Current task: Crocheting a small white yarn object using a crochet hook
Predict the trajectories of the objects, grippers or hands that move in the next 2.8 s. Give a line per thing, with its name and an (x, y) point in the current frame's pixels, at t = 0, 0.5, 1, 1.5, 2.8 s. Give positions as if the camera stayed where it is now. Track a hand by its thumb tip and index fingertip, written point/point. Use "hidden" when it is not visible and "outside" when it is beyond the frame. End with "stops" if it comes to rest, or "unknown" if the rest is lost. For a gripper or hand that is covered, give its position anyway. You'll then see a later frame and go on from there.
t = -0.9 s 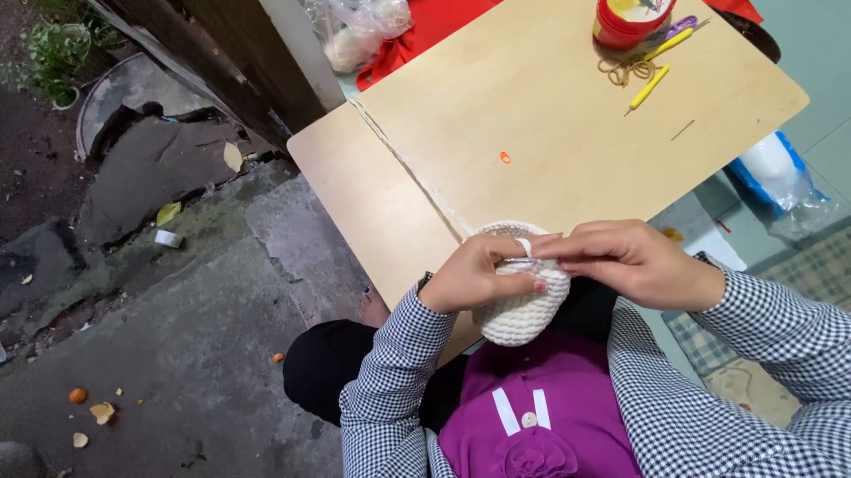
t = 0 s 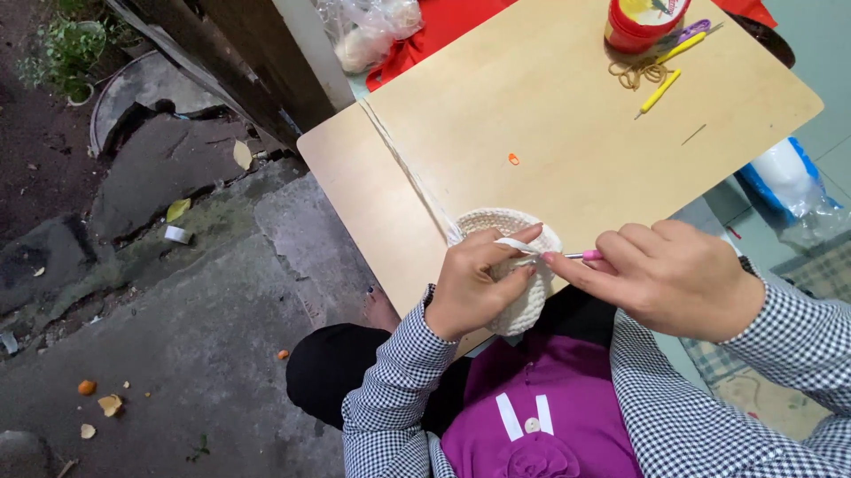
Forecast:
white crocheted basket with its working yarn: (512, 270) (508, 251) (515, 258) (528, 267) (527, 258)
pink-handled crochet hook: (585, 255) (567, 248) (594, 249) (586, 268) (568, 254)
left hand: (532, 267)/(530, 255) (556, 255)/(552, 240) (539, 266)/(535, 252) (540, 273)/(561, 245) (554, 266)/(549, 247)
right hand: (597, 257)/(567, 256) (572, 250)/(572, 236) (599, 254)/(580, 254) (593, 276)/(566, 246) (576, 261)/(567, 245)

